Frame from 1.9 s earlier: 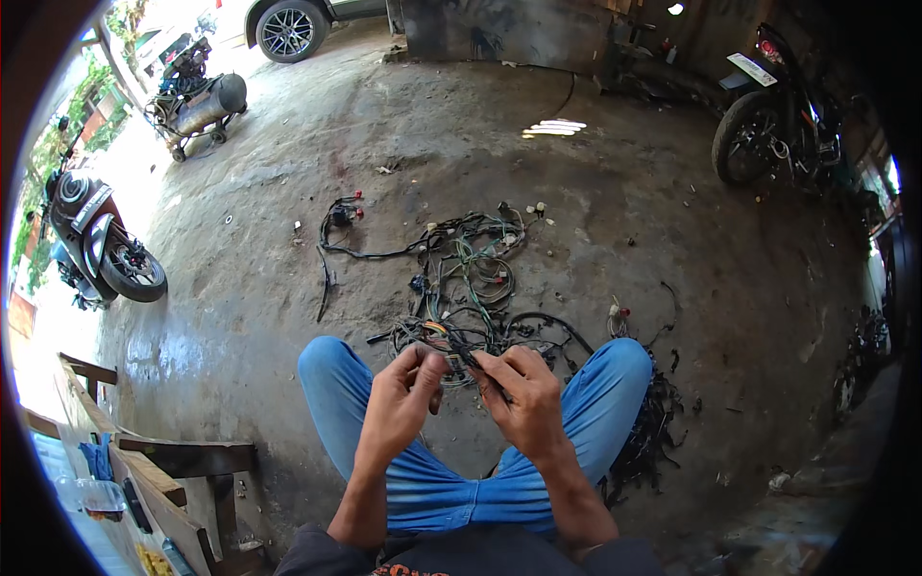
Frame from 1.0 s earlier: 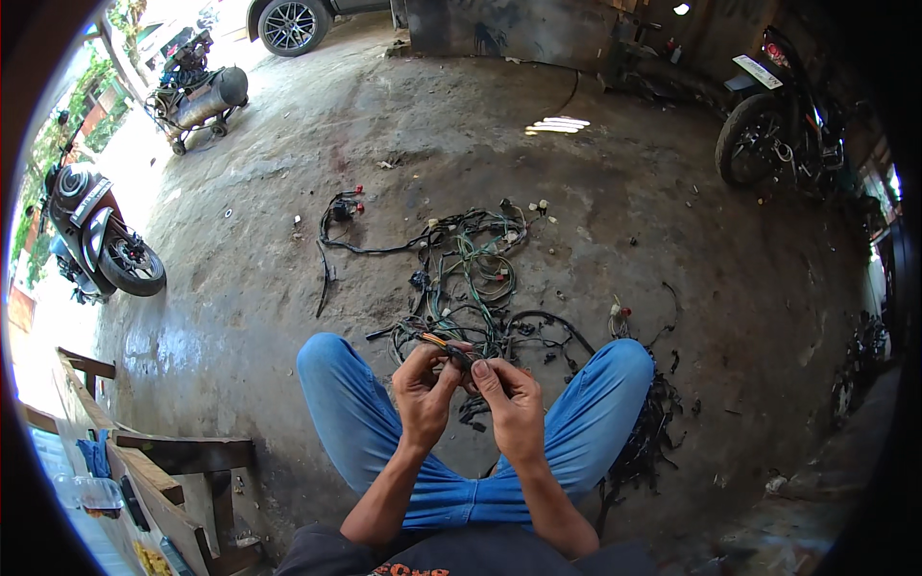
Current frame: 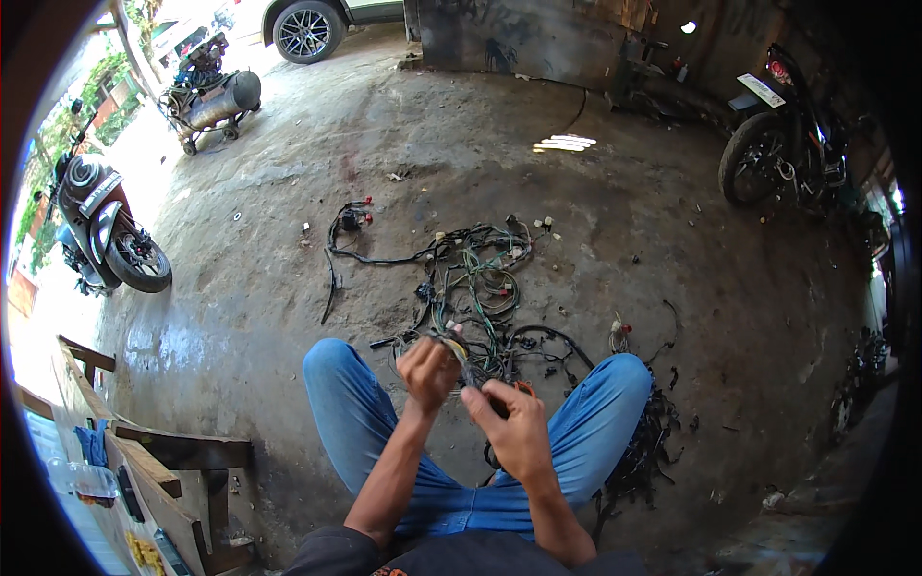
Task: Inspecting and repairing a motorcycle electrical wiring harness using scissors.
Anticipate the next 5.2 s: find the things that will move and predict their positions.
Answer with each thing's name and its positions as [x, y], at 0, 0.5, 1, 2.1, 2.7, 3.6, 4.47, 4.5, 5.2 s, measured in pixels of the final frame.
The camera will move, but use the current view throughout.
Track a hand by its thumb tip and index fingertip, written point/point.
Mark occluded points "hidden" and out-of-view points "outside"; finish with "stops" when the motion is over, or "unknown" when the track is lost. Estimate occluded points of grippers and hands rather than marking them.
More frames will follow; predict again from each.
motorcycle wiring harness: [467, 297] [475, 296] [473, 297] [477, 296] [478, 297] [478, 295] [479, 294] [479, 295] [490, 297]
left hand: [441, 349]/[452, 334] [419, 336]/[434, 332] [327, 283]/[332, 263] [470, 372]/[469, 356] [455, 357]/[461, 337] [437, 332]/[423, 306] [461, 359]/[483, 360] [462, 358]/[484, 360] [484, 378]/[496, 365]
right hand: [469, 390]/[478, 412] [516, 356]/[505, 343] [512, 353]/[488, 339] [481, 384]/[484, 378] [473, 383]/[474, 376] [454, 403]/[457, 397] [498, 389]/[505, 378] [498, 389]/[505, 379] [508, 402]/[534, 383]

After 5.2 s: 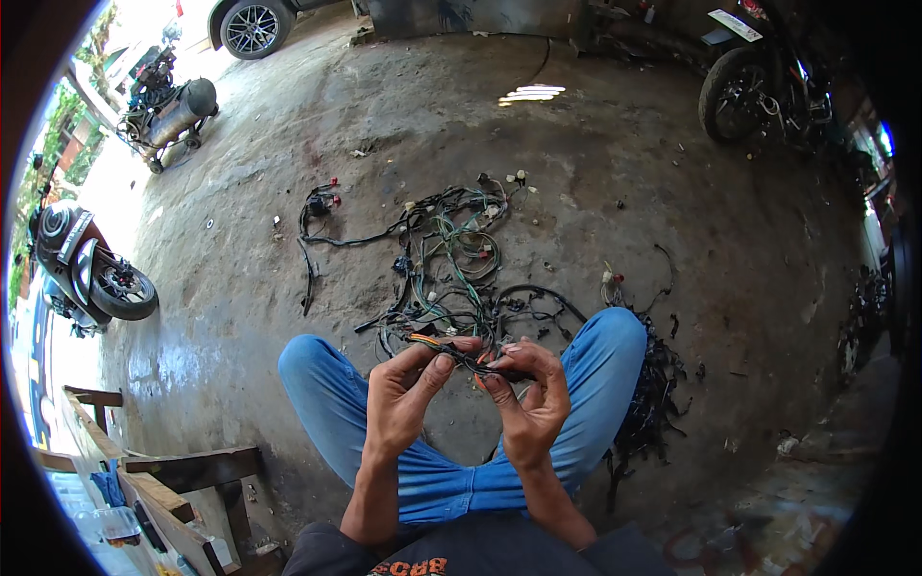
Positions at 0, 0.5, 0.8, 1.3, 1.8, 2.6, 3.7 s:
motorcycle wiring harness: [449, 268] [441, 267] [436, 267] [436, 263] [441, 261] [447, 265] [428, 274]
left hand: [453, 359]/[467, 342] [444, 361]/[458, 340] [460, 363]/[459, 341] [463, 371]/[473, 347] [453, 326]/[463, 332] [424, 344]/[424, 330] [425, 329]/[448, 289]
right hand: [487, 380]/[512, 356] [491, 384]/[503, 355] [451, 369]/[469, 330] [462, 334]/[459, 330] [482, 329]/[472, 322] [540, 331]/[523, 337] [491, 360]/[511, 343]

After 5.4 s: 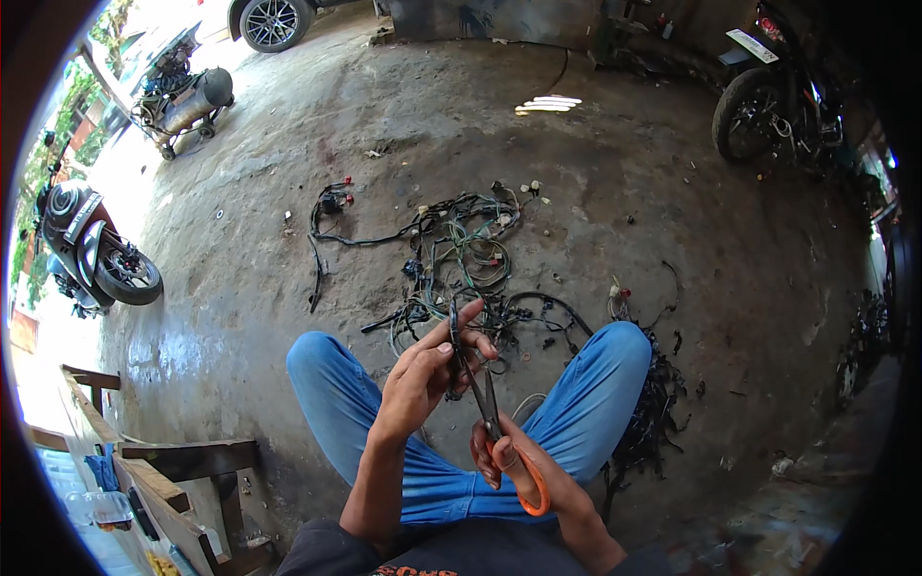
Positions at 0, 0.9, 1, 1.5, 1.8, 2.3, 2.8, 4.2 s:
orange-handled scissors: [497, 435] [501, 435] [498, 438] [501, 432] [509, 423] [509, 418] [526, 420] [516, 406]
left hand: [447, 349]/[474, 304] [454, 345]/[480, 313] [455, 346]/[482, 316] [475, 347]/[501, 319] [486, 344]/[515, 322] [490, 343]/[520, 326] [488, 359]/[519, 310] [470, 312]/[494, 275]
right hand: [501, 441]/[474, 444] [510, 440]/[477, 446] [510, 442]/[476, 445] [506, 437]/[482, 442] [512, 423]/[489, 431] [529, 405]/[498, 434] [541, 412]/[514, 440] [523, 410]/[480, 408]

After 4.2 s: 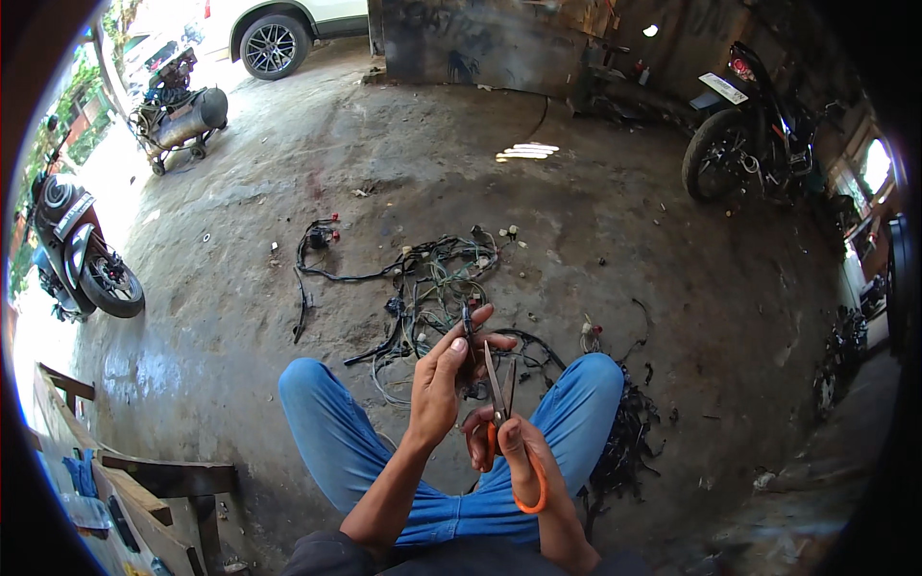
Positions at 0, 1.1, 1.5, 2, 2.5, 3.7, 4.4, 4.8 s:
orange-handled scissors: [503, 423] [506, 425] [510, 422] [514, 421] [521, 423] [517, 430] stops
left hand: [461, 341]/[481, 310] [490, 369]/[495, 333] [497, 371]/[504, 335] [505, 376]/[512, 341] [517, 375]/[520, 335] [506, 378]/[516, 374] [503, 383]/[516, 375] [512, 406]/[530, 387]
right hand: [511, 425]/[469, 428] [510, 416]/[491, 446] [515, 410]/[497, 444] [524, 409]/[503, 444] [536, 412]/[501, 445] [529, 428]/[495, 450] [539, 422]/[503, 457] [556, 413]/[519, 445]

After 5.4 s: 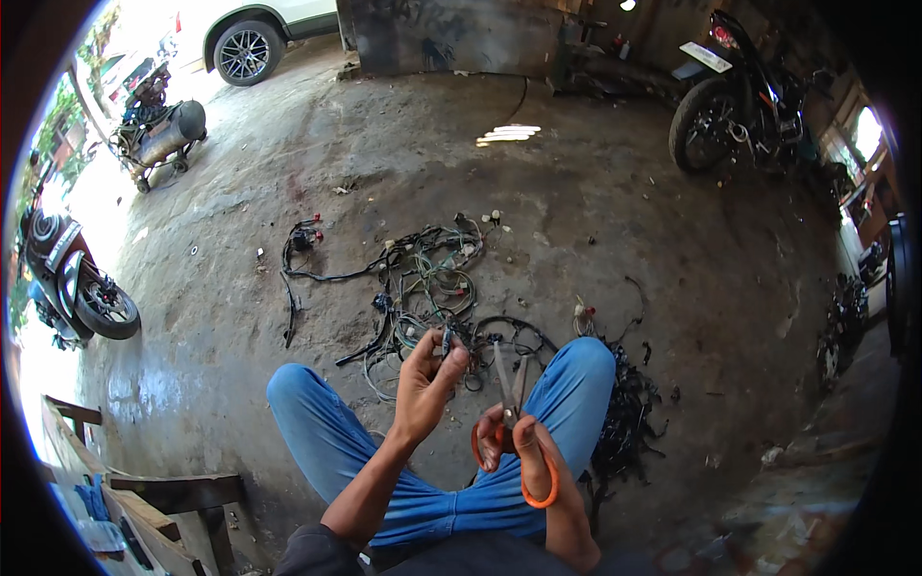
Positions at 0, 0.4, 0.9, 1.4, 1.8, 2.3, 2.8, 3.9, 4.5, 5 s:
orange-handled scissors: [511, 420] [483, 431] [488, 429] [491, 427] [502, 431] [515, 438] [521, 447] [521, 434] [507, 440] [509, 439]
left hand: [460, 350]/[466, 346] [444, 352]/[474, 335] [458, 363]/[486, 346] [474, 373]/[486, 338] [490, 379]/[497, 337] [491, 392]/[509, 349] [463, 401]/[504, 369] [514, 396]/[517, 366] [489, 370]/[510, 349] [494, 376]/[517, 354]
right hand: [535, 418]/[486, 431] [491, 425]/[456, 450] [502, 419]/[460, 451] [505, 419]/[468, 447] [518, 418]/[479, 447] [537, 421]/[498, 461] [542, 433]/[507, 473] [550, 419]/[504, 453] [527, 432]/[489, 463] [533, 431]/[490, 463]

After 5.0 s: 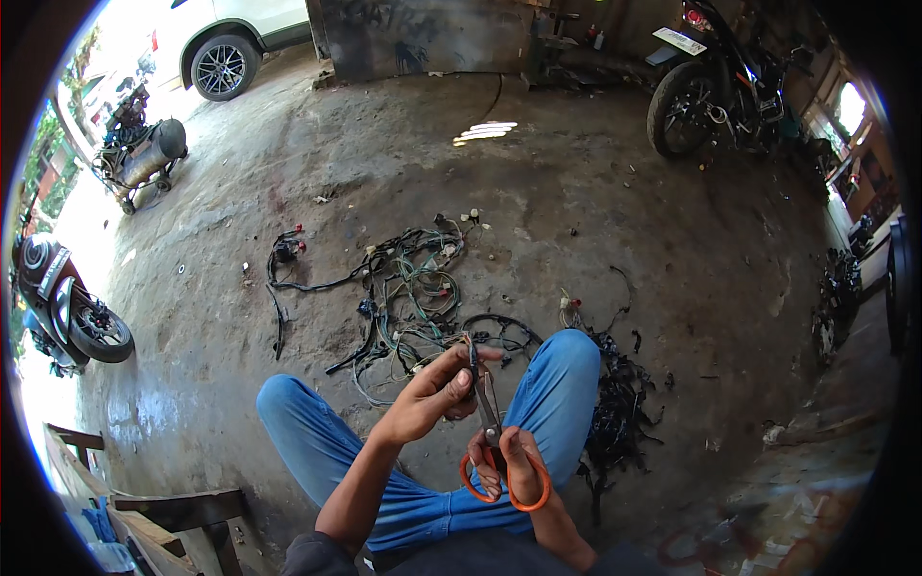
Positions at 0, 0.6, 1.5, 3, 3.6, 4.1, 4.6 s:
orange-handled scissors: [493, 438] [524, 449] [492, 441] [483, 439] [485, 440] [494, 442] [510, 457]
left hand: [471, 376]/[495, 352] [479, 405]/[502, 356] [478, 385]/[496, 354] [471, 389]/[485, 350] [466, 386]/[485, 353] [484, 394]/[501, 358] [458, 414]/[497, 378]
right hand: [515, 429]/[476, 463] [554, 425]/[519, 477] [505, 438]/[473, 465] [488, 460]/[471, 462] [494, 451]/[464, 449] [524, 430]/[479, 462] [529, 446]/[499, 484]

